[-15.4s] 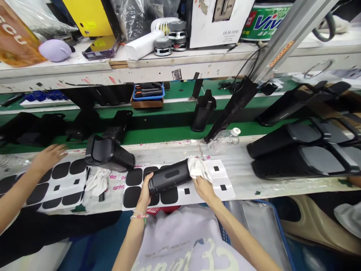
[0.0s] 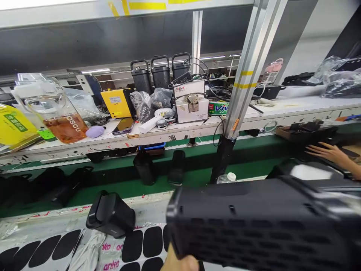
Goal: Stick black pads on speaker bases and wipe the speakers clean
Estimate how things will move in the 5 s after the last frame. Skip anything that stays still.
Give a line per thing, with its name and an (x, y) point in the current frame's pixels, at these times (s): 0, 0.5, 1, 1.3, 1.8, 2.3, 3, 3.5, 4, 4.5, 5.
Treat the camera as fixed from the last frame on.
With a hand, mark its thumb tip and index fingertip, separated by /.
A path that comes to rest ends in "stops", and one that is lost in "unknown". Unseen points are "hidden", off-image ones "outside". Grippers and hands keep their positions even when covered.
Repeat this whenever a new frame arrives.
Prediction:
black portable speaker: (262, 226) outside (171, 256) (172, 236) (171, 229) (168, 228) (165, 225) (166, 224) (165, 224) (166, 225) (168, 235)
white wiping cloth: hidden hidden (217, 231) (232, 228) (237, 226) stops
black adhesive pad: hidden (210, 230) (210, 230) (210, 230) (210, 230) (210, 230) (209, 231) (208, 237) (212, 244) (220, 212) (170, 216)
left hand: (192, 243)/(187, 212) outside/(138, 238) outside/(156, 228) (175, 257)/(162, 212) (173, 249)/(161, 208) (170, 248)/(159, 207) (168, 243)/(157, 205) (169, 242)/(158, 204) (168, 242)/(158, 204) (170, 247)/(157, 205) (180, 262)/(148, 216)

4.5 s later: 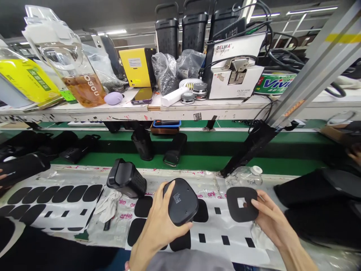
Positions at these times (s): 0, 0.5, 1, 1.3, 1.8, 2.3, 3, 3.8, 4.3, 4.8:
black portable speaker: (180, 202) (182, 210) (184, 208) (183, 208) (183, 207) (183, 207) (183, 207) (183, 207) (186, 210) (176, 206)
black adhesive pad: (243, 204) (192, 199) (180, 205) (178, 206) (177, 206) (177, 205) (176, 205) (179, 205) (183, 208) (174, 205)
left hand: (182, 220)/(173, 182) (192, 235)/(163, 190) (190, 235)/(163, 184) (189, 236)/(163, 184) (189, 234)/(163, 184) (189, 235)/(163, 184) (189, 234)/(163, 183) (190, 235)/(162, 183) (189, 237)/(170, 189) (181, 224)/(162, 191)
right hand: (253, 200)/(254, 195) (202, 189)/(205, 183) (189, 195)/(193, 188) (187, 196)/(192, 188) (186, 196)/(190, 188) (186, 196)/(190, 188) (185, 196)/(189, 189) (185, 195)/(189, 190) (192, 190)/(196, 175) unknown

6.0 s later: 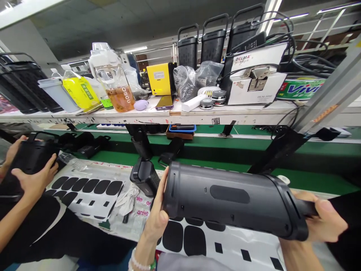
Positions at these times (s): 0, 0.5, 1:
black portable speaker: (234, 199) (202, 213) hidden
white wiping cloth: (271, 228) (271, 228) (288, 234)
right hand: (314, 194)/(303, 214) (236, 196)/(233, 205) (265, 223)/(263, 219)

